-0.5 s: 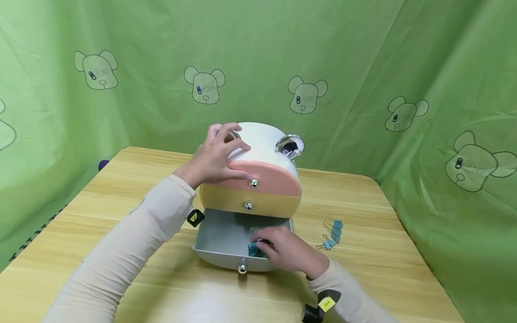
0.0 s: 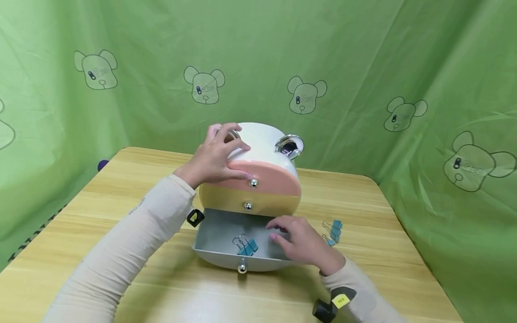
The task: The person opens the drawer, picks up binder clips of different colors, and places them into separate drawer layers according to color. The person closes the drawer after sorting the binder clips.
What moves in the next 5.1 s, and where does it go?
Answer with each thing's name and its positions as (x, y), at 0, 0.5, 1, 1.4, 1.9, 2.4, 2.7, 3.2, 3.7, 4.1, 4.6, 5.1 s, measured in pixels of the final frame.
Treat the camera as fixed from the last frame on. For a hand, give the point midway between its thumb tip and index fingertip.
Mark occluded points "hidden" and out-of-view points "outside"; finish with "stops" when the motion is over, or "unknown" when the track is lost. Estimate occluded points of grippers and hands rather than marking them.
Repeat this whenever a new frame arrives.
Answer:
small teal binder clip: (330, 242) (330, 242) (330, 242) (328, 243) (326, 244) (324, 243) (319, 242) (320, 242) (324, 245) (325, 245) (321, 240) (316, 236)
right hand: (281, 231) (309, 218) (329, 222) (332, 233) (332, 243) (334, 242) (334, 241) (329, 245) (333, 246) (334, 246) (330, 240) (326, 236)

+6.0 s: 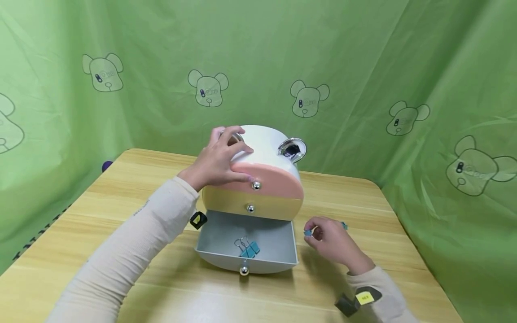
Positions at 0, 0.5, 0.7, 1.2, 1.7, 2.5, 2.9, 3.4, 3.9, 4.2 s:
small teal binder clip: (308, 233) (298, 229) (294, 229) (287, 227) (270, 230) (266, 233) (265, 232) (264, 233) (263, 236) (262, 243)
right hand: (317, 233) (307, 230) (305, 230) (297, 229) (280, 231) (275, 232) stops

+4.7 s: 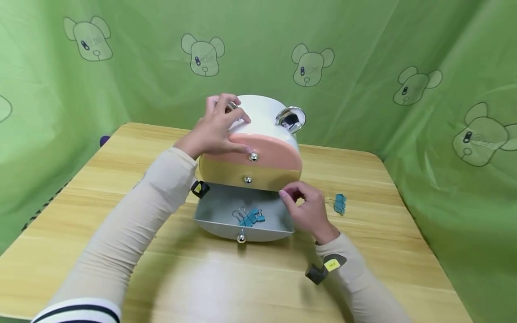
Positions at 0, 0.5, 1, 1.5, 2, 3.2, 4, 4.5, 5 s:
pair of large teal binder clips: (340, 204) (340, 204) (340, 204) (340, 204) (340, 203) (340, 199) (330, 196) (321, 196) (309, 199)

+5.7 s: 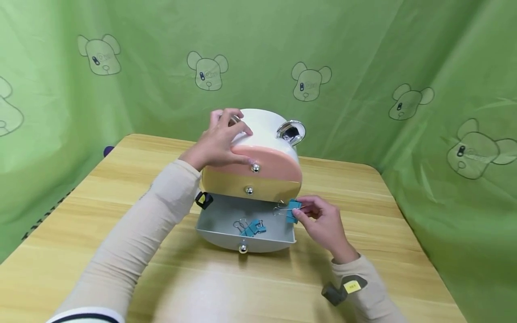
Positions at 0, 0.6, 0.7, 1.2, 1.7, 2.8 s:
pair of large teal binder clips: (293, 212) (285, 215) (284, 216) (241, 226) stops
left hand: (265, 150) (267, 151) (266, 151) (263, 144) (219, 182) (219, 197)

